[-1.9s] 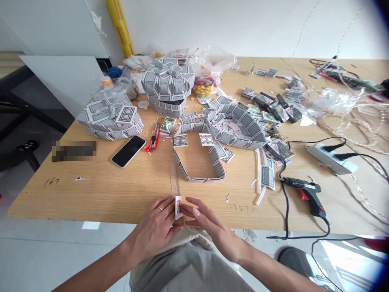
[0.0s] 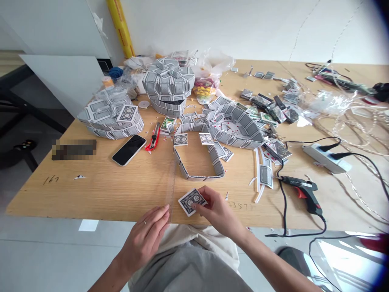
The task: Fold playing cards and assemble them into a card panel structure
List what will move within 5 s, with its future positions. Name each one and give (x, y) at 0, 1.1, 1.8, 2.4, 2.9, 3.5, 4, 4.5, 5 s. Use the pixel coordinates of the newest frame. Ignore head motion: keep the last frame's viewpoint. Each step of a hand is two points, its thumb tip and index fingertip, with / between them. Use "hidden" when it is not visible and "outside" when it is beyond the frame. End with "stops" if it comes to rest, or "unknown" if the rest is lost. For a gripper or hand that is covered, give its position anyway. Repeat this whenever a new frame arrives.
red face playing card: (193, 202) (187, 201) (187, 201) (187, 201) (188, 202) (188, 202) (188, 201) (183, 203) (178, 204)
left hand: (162, 223)/(172, 214) (176, 221)/(182, 210) (178, 217)/(183, 207) stops
right hand: (192, 204)/(193, 200) (187, 201)/(181, 196) (187, 201)/(182, 196) (186, 202)/(182, 196) (186, 202)/(182, 197) (186, 202)/(182, 196) (186, 197)/(186, 191) (194, 188)/(185, 195) (193, 185)/(184, 193)

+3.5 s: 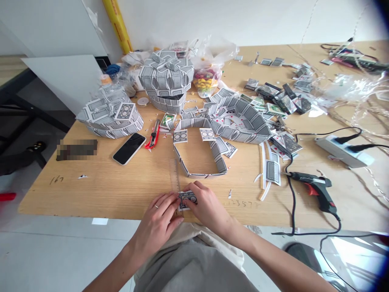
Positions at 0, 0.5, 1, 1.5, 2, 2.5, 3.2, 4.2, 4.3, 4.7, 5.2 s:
red face playing card: (188, 200) (188, 200) (184, 202) (178, 203) (180, 202) (182, 202) (182, 203) (184, 197) (189, 196) (228, 185) (235, 182)
ace of clubs playing card: (125, 111) (125, 111) (125, 111) (125, 111) (125, 111) (125, 111) (125, 111) (123, 112) (123, 111) (108, 114) (185, 199)
left hand: (180, 215)/(183, 202) (181, 214)/(182, 205) (181, 214)/(183, 204) (181, 215)/(183, 203) (181, 214)/(182, 203) (179, 214)/(183, 201) (124, 123)/(126, 114) (116, 114)/(123, 116) (117, 114)/(123, 116) (111, 108)/(112, 112) (168, 197)/(167, 201)
right hand: (188, 200)/(183, 194) (187, 196)/(187, 189) (193, 187)/(185, 193) (192, 184)/(184, 192) (195, 201)/(183, 213) (186, 214)/(184, 188) (191, 217)/(180, 189) (187, 213)/(184, 184) (192, 211)/(189, 182) (226, 194)/(230, 169) (216, 199)/(212, 188)

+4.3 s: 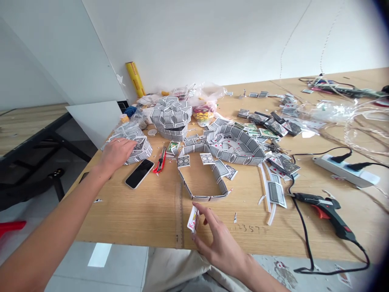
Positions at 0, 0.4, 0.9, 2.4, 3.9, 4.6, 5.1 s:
red face playing card: (193, 219) (230, 206) (238, 205) stops
ace of clubs playing card: (137, 143) (128, 146) (189, 220) (193, 225) stops
left hand: (133, 146)/(137, 147) (130, 142)/(130, 145) (174, 217)/(173, 222) (189, 247)/(189, 221) (189, 246)/(189, 221) (187, 242)/(190, 227) (188, 241)/(187, 230)
right hand: (197, 235)/(193, 204) (229, 216)/(229, 191) (219, 221)/(215, 209) (193, 222)/(189, 218) (193, 221)/(190, 219) (193, 221)/(189, 219) (199, 209)/(192, 217)

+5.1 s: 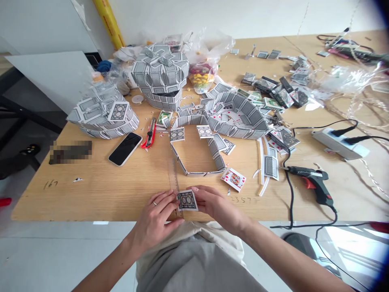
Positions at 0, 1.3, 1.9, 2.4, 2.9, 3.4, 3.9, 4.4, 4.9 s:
ace of clubs playing card: (187, 200) (179, 202) (175, 203) (187, 208) (187, 196) stops
clear plastic ruler: (174, 190) (174, 191) (174, 192) (171, 193) (165, 193) (172, 190) stops
left hand: (182, 215)/(181, 205) (184, 218)/(181, 205) (184, 219)/(182, 203) (179, 224)/(180, 204) (171, 225)/(172, 205) (180, 220)/(182, 202) stops
right hand: (194, 186)/(186, 194) (187, 191)/(183, 187) (189, 215)/(182, 199) (193, 205)/(191, 201) (186, 199)/(185, 188) (187, 195)/(182, 193) stops

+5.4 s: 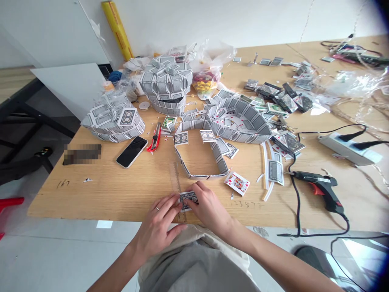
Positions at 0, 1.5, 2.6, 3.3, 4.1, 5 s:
ace of clubs playing card: (189, 200) (178, 204) (183, 203) (201, 169) (194, 113) (199, 112)
left hand: (185, 224)/(184, 206) (185, 222)/(184, 206) (183, 221)/(184, 206) (180, 188)/(184, 161) (193, 101)/(194, 105) (198, 108)/(200, 105)
right hand: (189, 199)/(187, 195) (194, 203)/(183, 208) (186, 224)/(185, 197) (208, 176)/(198, 148) (201, 103)/(200, 94) (202, 103)/(199, 105)

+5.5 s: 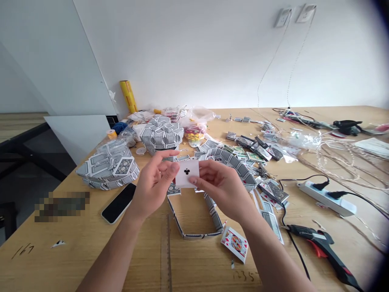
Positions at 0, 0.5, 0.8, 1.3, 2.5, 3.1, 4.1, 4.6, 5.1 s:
ace of clubs playing card: (187, 172) (189, 163) (188, 162) (184, 163) (173, 194) (179, 198) (177, 198) stops
left hand: (180, 164)/(180, 154) (188, 179)/(186, 173) (189, 177)/(184, 178) (171, 164)/(177, 154) (168, 207)/(166, 197) (175, 209)/(173, 202) (168, 199)/(165, 204) (172, 201)/(167, 206) (168, 205)/(166, 207)
right hand: (189, 177)/(190, 170) (193, 180)/(195, 171) (192, 178)/(194, 177) (196, 173)/(196, 176) (175, 189)/(171, 186) (183, 196)/(182, 194) (181, 212)/(177, 217) (212, 220)/(206, 212) (235, 246)/(233, 226)

